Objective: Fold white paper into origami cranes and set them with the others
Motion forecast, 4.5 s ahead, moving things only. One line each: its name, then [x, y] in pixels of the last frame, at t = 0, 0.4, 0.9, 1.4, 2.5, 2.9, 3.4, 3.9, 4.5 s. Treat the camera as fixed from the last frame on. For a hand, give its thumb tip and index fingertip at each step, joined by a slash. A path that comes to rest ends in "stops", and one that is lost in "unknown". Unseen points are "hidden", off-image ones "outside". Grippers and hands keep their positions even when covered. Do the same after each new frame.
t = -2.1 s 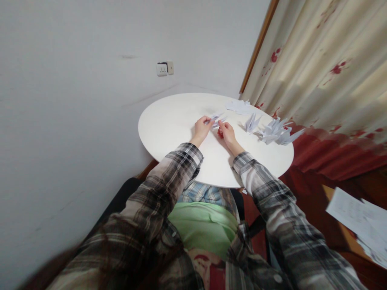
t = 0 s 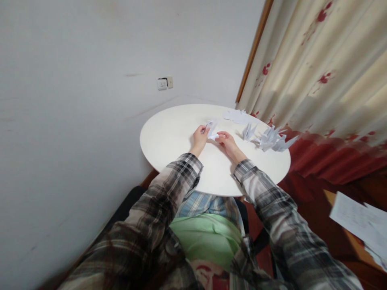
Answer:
left hand: [208, 129]/[208, 130] [208, 128]/[208, 129] [215, 141]/[213, 131] [210, 139]/[208, 130] [212, 139]/[213, 132] [212, 138]/[212, 136] [212, 133]/[214, 134] stops
right hand: [216, 140]/[218, 134] [215, 141]/[218, 135] [215, 140]/[218, 138] [212, 141]/[215, 140] [217, 140]/[217, 144] [217, 142]/[217, 146] [217, 142]/[217, 146] [225, 136]/[223, 135] [222, 134]/[226, 121]

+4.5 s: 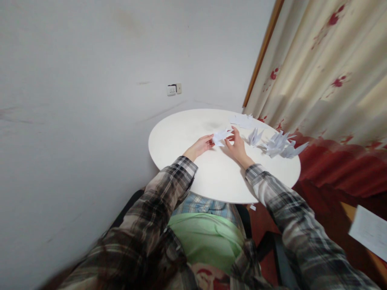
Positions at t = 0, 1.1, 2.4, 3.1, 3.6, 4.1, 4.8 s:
right hand: [225, 139]/[230, 126] [230, 137]/[229, 137] [225, 139]/[227, 138] [223, 143]/[224, 143] [223, 143]/[224, 143] [225, 141]/[225, 141] [224, 141]/[225, 139]

